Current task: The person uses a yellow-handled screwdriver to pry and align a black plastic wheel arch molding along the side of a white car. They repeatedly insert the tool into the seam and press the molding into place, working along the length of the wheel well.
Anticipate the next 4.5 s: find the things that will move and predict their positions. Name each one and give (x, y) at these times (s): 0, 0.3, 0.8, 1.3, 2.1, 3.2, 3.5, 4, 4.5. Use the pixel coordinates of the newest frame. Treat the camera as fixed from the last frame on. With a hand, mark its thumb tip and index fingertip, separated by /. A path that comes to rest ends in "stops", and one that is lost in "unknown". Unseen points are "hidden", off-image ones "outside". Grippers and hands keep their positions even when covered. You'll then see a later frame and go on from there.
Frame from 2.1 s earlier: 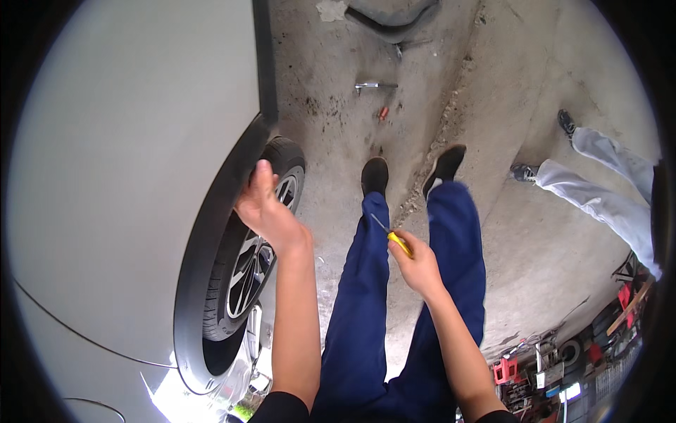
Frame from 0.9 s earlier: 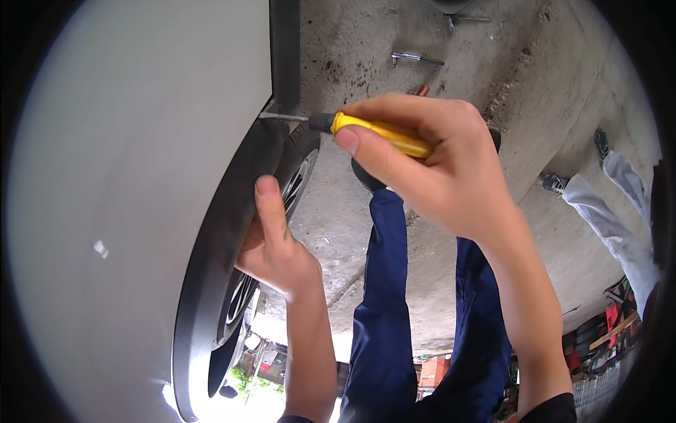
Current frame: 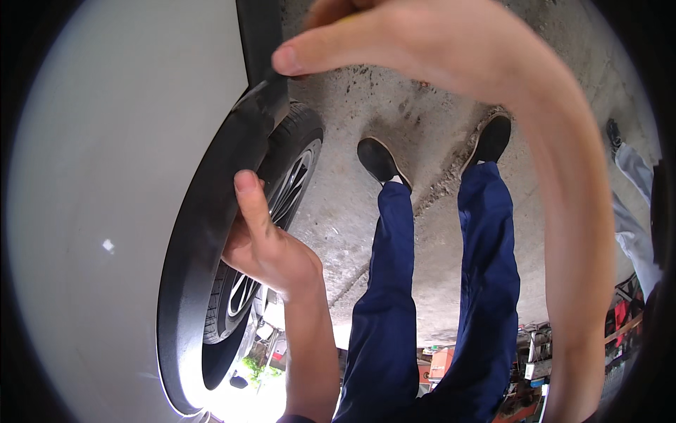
yellow-handled flathead screwdriver: (290, 55) (288, 112) (263, 49) (260, 71) (261, 77) (272, 74) (268, 78) (281, 61) (276, 75)
left hand: (233, 183)/(235, 165) (251, 179)/(231, 167) (251, 187)/(223, 176) (252, 193)/(244, 181) (257, 177)/(228, 166) (247, 175)/(216, 187) (256, 169)/(226, 176) (251, 169)/(225, 171) (269, 163)/(238, 165)
right hand: (295, 51)/(324, 60) (299, 157)/(343, 159) (280, 46)/(320, 44) (269, 49)/(302, 53) (270, 68)/(284, 61) (275, 90)/(306, 47) (279, 103)/(312, 60) (266, 98)/(304, 73) (264, 108)/(296, 80)

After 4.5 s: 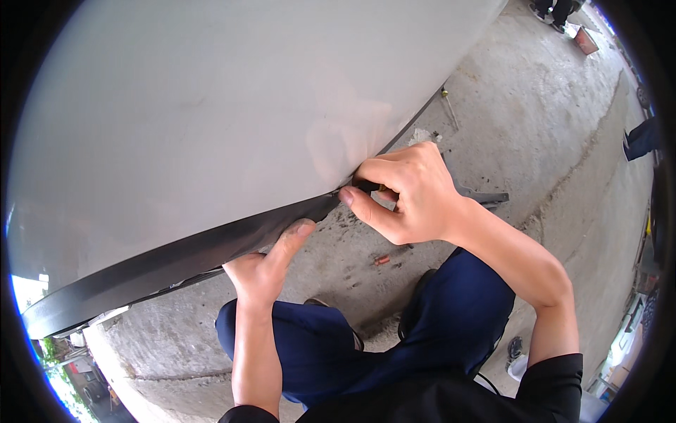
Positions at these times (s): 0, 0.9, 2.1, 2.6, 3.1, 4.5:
yellow-handled flathead screwdriver: (374, 186) (375, 183) (372, 185) (373, 185) (371, 185) (357, 195)
left hand: (307, 224)/(284, 204) (307, 219)/(283, 198) (299, 222)/(269, 200) (299, 221)/(270, 202) (296, 223)/(256, 195) (292, 232)/(250, 200)
right hand: (351, 194)/(377, 198) (350, 190)/(373, 196) (346, 192)/(361, 194) (344, 193)/(359, 195) (343, 191)/(362, 196) (344, 202)/(372, 201)

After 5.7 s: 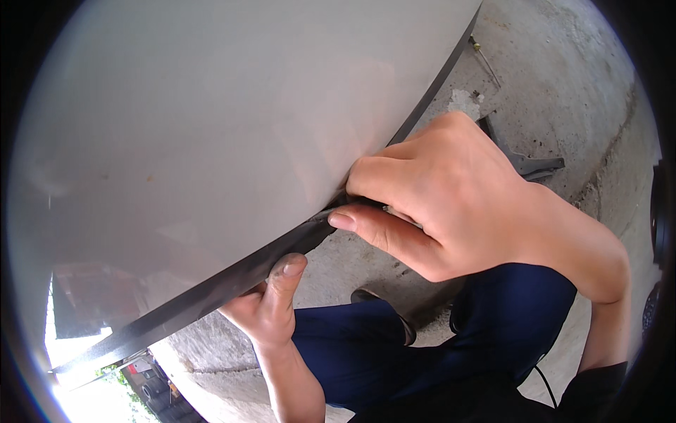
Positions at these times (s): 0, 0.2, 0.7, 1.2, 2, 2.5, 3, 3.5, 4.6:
yellow-handled flathead screwdriver: (363, 201) (357, 199) (361, 202) (385, 207) (377, 190) (412, 191) hidden hidden hidden
left hand: (290, 260)/(237, 220) (289, 261)/(235, 222) (286, 257)/(227, 227) (277, 249)/(234, 225) (295, 246)/(246, 211) (199, 376)/(165, 287) (150, 360)/(160, 303) (151, 354)/(164, 309) (87, 340)/(112, 316)
right hand: (362, 216)/(383, 204) (370, 216)/(400, 200) (382, 216)/(416, 210) (371, 232)/(421, 229) (385, 204)/(427, 206) (368, 196)/(415, 201) (462, 165)/(463, 146) (462, 205)/(469, 180) unknown

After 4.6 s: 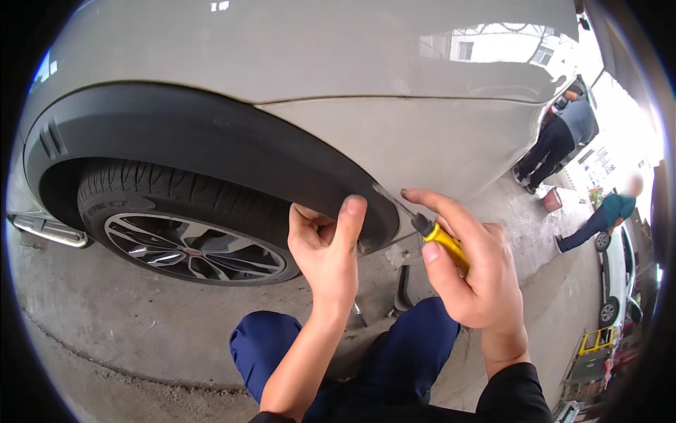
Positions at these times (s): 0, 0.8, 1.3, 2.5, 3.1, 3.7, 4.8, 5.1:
yellow-handled flathead screwdriver: (435, 234) (424, 239) (409, 238) (365, 235) (330, 211) (324, 218) (289, 134) (288, 151)
left hand: (355, 198)/(333, 204) (357, 217)/(325, 199) (352, 224)/(319, 196) (172, 168)/(225, 150) (182, 194)/(229, 159) (175, 211)/(223, 173) (215, 207)/(241, 189) (229, 216)/(244, 195)
right hand: (429, 247)/(417, 206) (427, 244)/(413, 215) (411, 250)/(403, 215) (362, 246)/(358, 197) (327, 222)/(315, 180) (321, 237)/(323, 188) (282, 152)/(303, 140) (287, 166)/(304, 150)

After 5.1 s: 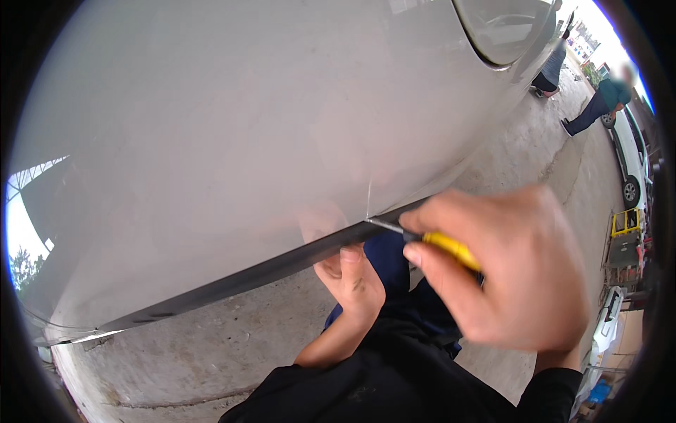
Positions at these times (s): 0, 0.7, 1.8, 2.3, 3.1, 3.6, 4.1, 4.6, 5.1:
yellow-handled flathead screwdriver: (428, 237) (436, 220) (415, 204) (392, 210) (376, 218) (399, 214) (405, 213) (407, 216) (396, 215)
left hand: (339, 249)/(333, 221) (354, 258)/(328, 225) (333, 255)/(331, 221) (336, 270)/(312, 220) (335, 270)/(314, 223) (324, 266)/(319, 228) (354, 274)/(327, 237) (371, 327)/(353, 304) (375, 232)/(353, 221)
right hand: (435, 251)/(438, 234) (427, 236)/(430, 221) (445, 215)/(465, 189) (444, 221)/(466, 184) (424, 215)/(457, 186) (403, 228)/(440, 198) (409, 216)/(435, 197) (414, 211)/(436, 195) (402, 221)/(431, 203)

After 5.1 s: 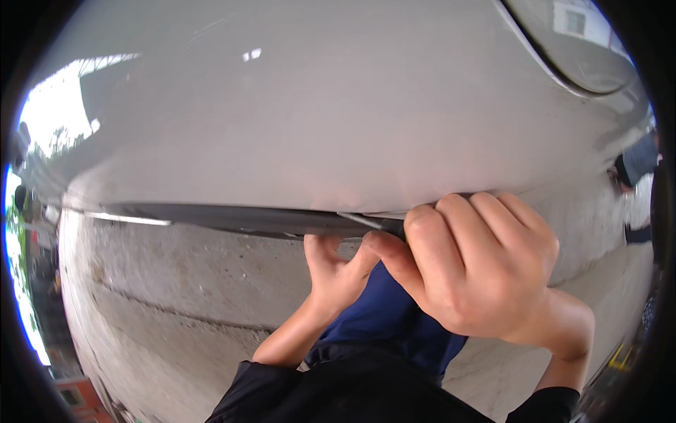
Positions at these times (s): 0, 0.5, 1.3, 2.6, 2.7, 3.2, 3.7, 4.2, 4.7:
yellow-handled flathead screwdriver: (396, 227) (396, 218) (425, 251) (419, 266) (418, 265) (426, 258) (413, 264) (419, 261) (429, 238)
left hand: (382, 236)/(368, 216) (402, 213)/(379, 204) (397, 232)/(375, 204) (347, 263)/(351, 205) (342, 263)/(347, 212) (356, 227)/(352, 204) (353, 241)/(347, 208) (349, 243)/(347, 210) (334, 240)/(341, 204)
right hand: (402, 237)/(441, 234) (444, 225)/(424, 206) (426, 259)/(432, 219) (429, 267)/(403, 246) (430, 264)/(401, 243) (437, 256)/(400, 244) (404, 284)/(386, 281) (414, 283)/(390, 260) (426, 248)/(449, 224)

